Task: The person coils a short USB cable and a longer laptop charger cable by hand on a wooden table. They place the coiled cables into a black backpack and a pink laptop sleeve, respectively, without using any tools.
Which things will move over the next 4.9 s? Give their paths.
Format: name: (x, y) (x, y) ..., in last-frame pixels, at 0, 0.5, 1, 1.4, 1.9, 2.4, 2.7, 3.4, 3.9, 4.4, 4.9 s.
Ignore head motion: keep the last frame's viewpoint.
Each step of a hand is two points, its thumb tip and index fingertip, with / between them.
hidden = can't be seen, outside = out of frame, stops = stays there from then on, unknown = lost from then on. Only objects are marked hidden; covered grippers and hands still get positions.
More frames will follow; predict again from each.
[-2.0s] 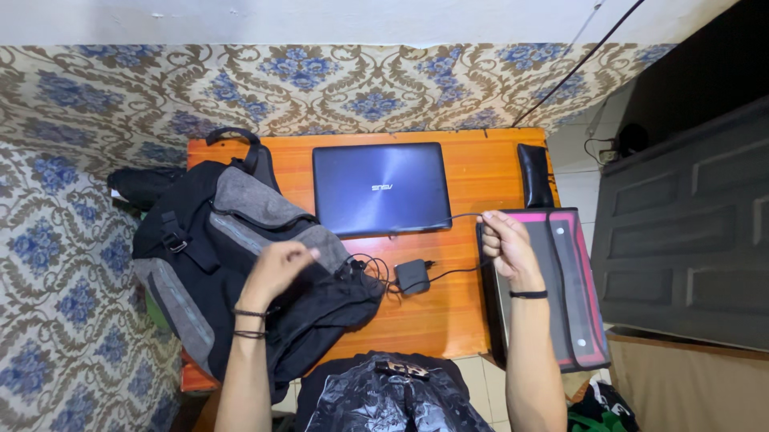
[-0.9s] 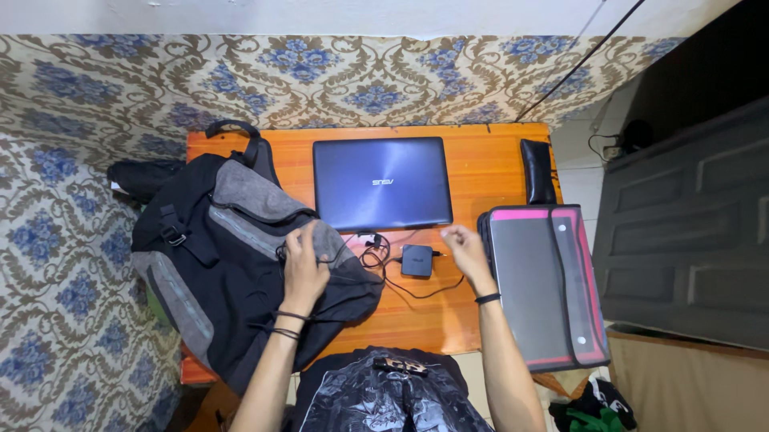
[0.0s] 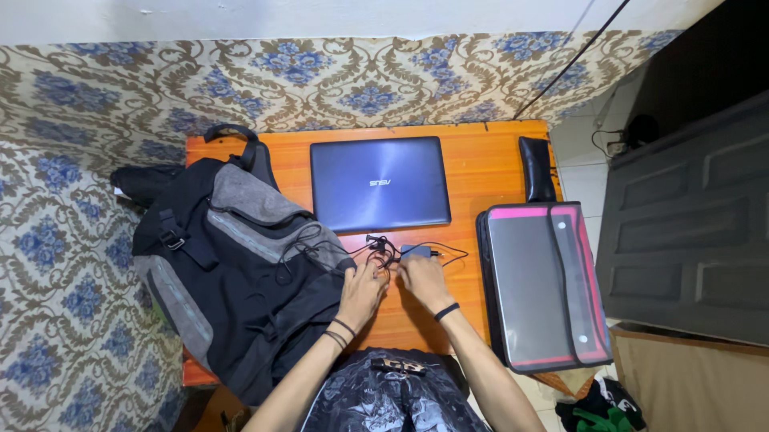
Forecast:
black laptop charger with cable: (408, 253) (410, 254) (416, 253) (417, 248) (410, 247) (403, 238) (415, 245) (419, 254) (413, 262) stops
left hand: (388, 287)/(382, 285) (371, 308)/(371, 305) (269, 288)/(277, 292) (245, 261)/(254, 263) (367, 266)/(373, 258) (405, 251)/(399, 250) (398, 243)/(400, 249) (383, 233)/(385, 237) (388, 233)/(381, 242) (386, 242)/(384, 244) (386, 248)/(388, 245)
right hand: (401, 270)/(403, 271) (422, 242)/(423, 245) (434, 237)/(435, 238) (436, 232)/(439, 234) (423, 237)/(422, 230) (410, 237)/(413, 234) (427, 226)/(428, 228) (445, 235)/(440, 238) (444, 267)/(441, 267) (444, 276)/(443, 272) (436, 296)/(431, 295)

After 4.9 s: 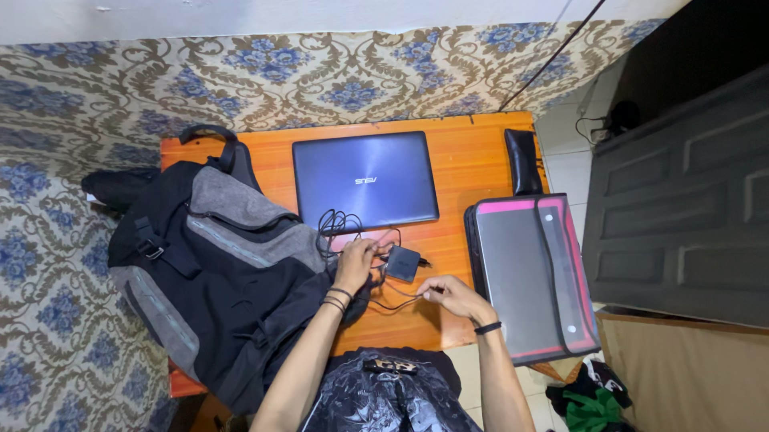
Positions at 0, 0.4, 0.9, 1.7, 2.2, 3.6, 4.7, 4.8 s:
black laptop charger with cable: (401, 264) (399, 263) (396, 264) (377, 271) (367, 279) (388, 267) (385, 275) (390, 274)
left hand: (373, 250)/(375, 246) (377, 262)/(370, 229) (372, 304)/(369, 300) (234, 280)/(218, 287) (221, 260)/(240, 284) (312, 290)/(326, 299) (150, 297)/(173, 296) (174, 290)/(195, 287)
right hand: (425, 296)/(421, 296) (448, 278)/(441, 276) (504, 233)/(495, 228) (577, 206)/(576, 197) (352, 198)/(346, 187) (307, 261)/(318, 241) (401, 268)/(397, 268) (402, 265)/(399, 264)

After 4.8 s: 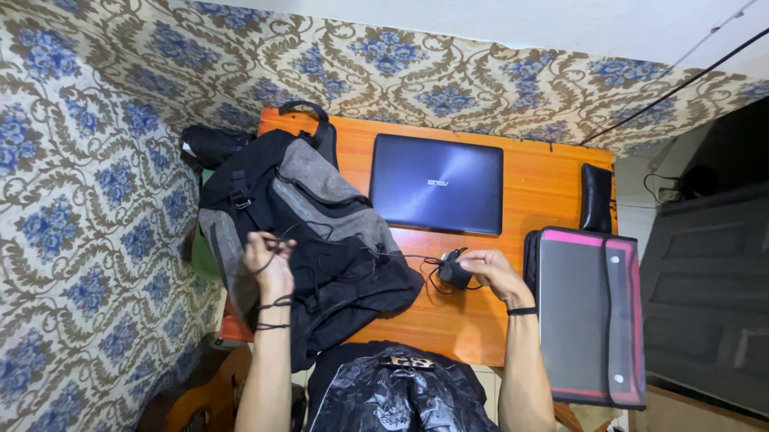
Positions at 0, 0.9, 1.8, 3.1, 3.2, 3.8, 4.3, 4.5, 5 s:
black laptop charger with cable: (452, 271) (455, 267) (447, 269) (462, 265) (462, 265) (458, 269) (459, 269) (472, 265) (469, 263)
left hand: (254, 236)/(271, 239) (349, 282)/(362, 309) (299, 273)/(285, 274) (418, 224)/(409, 225) (412, 221)/(405, 221) (376, 231)/(391, 214) (343, 207)/(336, 189) (381, 226)/(372, 205) (375, 222)/(365, 204)
right hand: (464, 265)/(460, 265) (387, 295)/(390, 273) (468, 258)/(474, 274) (422, 262)/(413, 264) (428, 261)/(417, 263) (476, 247)/(463, 250) (474, 256)/(460, 253) (441, 262)/(430, 260) (454, 284)/(457, 292)

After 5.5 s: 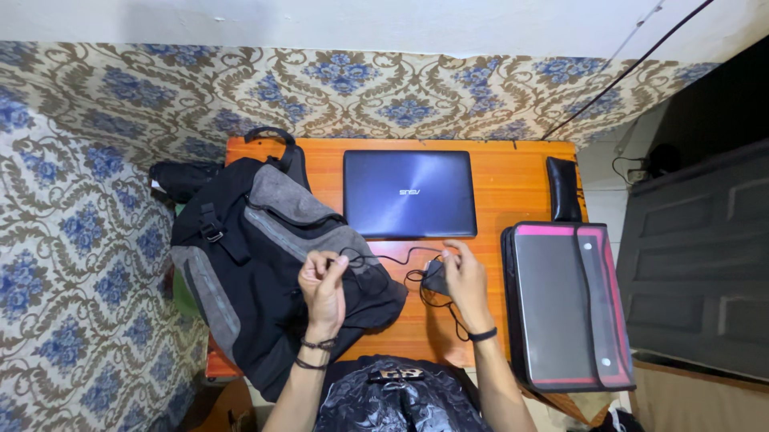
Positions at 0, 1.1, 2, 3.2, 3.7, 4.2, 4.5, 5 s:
left hand: (343, 261)/(323, 273) (379, 268)/(385, 257) (337, 265)/(334, 262) (373, 240)/(368, 239) (320, 244)/(308, 243) (308, 234)/(314, 244) (322, 230)/(342, 229) (357, 239)/(372, 227)
right hand: (444, 252)/(444, 246) (396, 280)/(393, 276) (479, 224)/(475, 230) (394, 238)/(393, 238) (519, 222)/(515, 229) (563, 214)/(557, 218) (471, 228)/(473, 225) (373, 269)/(371, 255)

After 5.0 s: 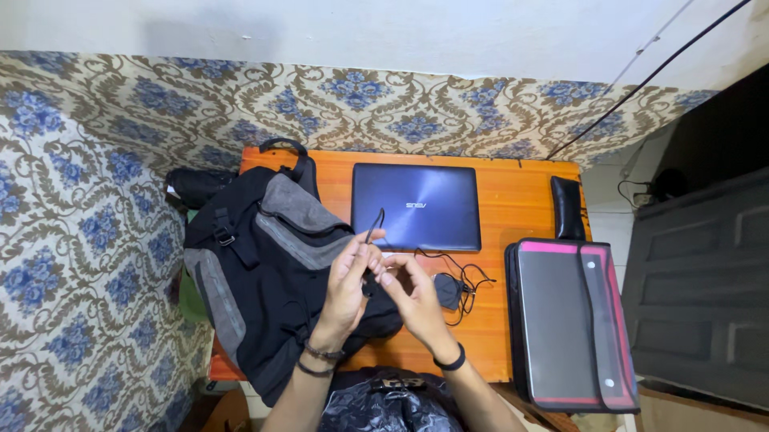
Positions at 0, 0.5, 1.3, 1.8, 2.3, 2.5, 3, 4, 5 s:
black laptop charger with cable: (445, 289) (462, 286) (425, 283) (447, 276) (429, 274) (430, 284) (450, 284) (450, 284) (448, 293)
left hand: (368, 246)/(383, 236) (391, 272)/(398, 272) (388, 282)/(391, 272) (388, 270)/(391, 254) (402, 272)/(412, 276) (397, 264)/(409, 275) (376, 251)/(395, 248) (389, 270)/(415, 266) (269, 230)/(282, 255)
right hand: (382, 277)/(380, 263) (414, 268)/(405, 246) (448, 245)/(444, 265) (412, 280)/(420, 302) (439, 279)/(448, 296) (441, 259)/(431, 270) (438, 267)/(394, 275) (409, 279)/(405, 291) (441, 273)/(446, 278)

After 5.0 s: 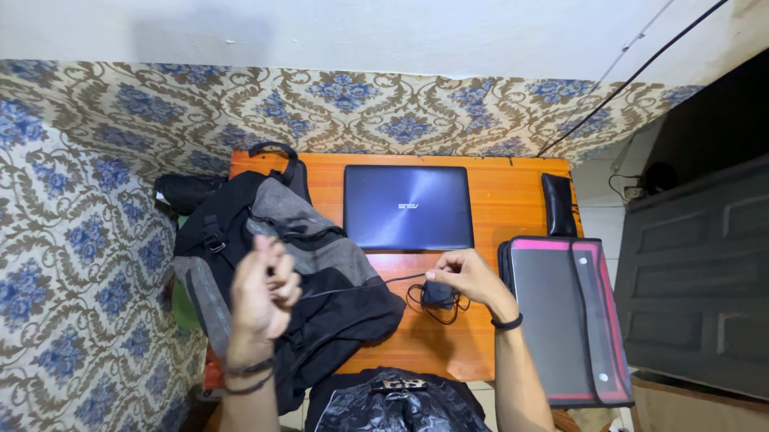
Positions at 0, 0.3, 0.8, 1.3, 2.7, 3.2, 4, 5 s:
black laptop charger with cable: (437, 293) (433, 289) (387, 262) (435, 285) (443, 284) (437, 290) (439, 286) (447, 288)
left hand: (255, 237)/(268, 262) (265, 247)/(277, 268) (361, 259)/(378, 259) (339, 252)/(356, 251) (301, 274)/(303, 297) (335, 279)/(336, 300) (362, 264)/(382, 278) (319, 261)/(328, 279)
right hand: (431, 273)/(437, 277) (445, 239)/(441, 249) (399, 268)/(389, 271) (385, 293)/(376, 294) (400, 307)/(409, 311) (431, 257)/(432, 269) (379, 307)/(377, 309) (392, 302)/(399, 307)

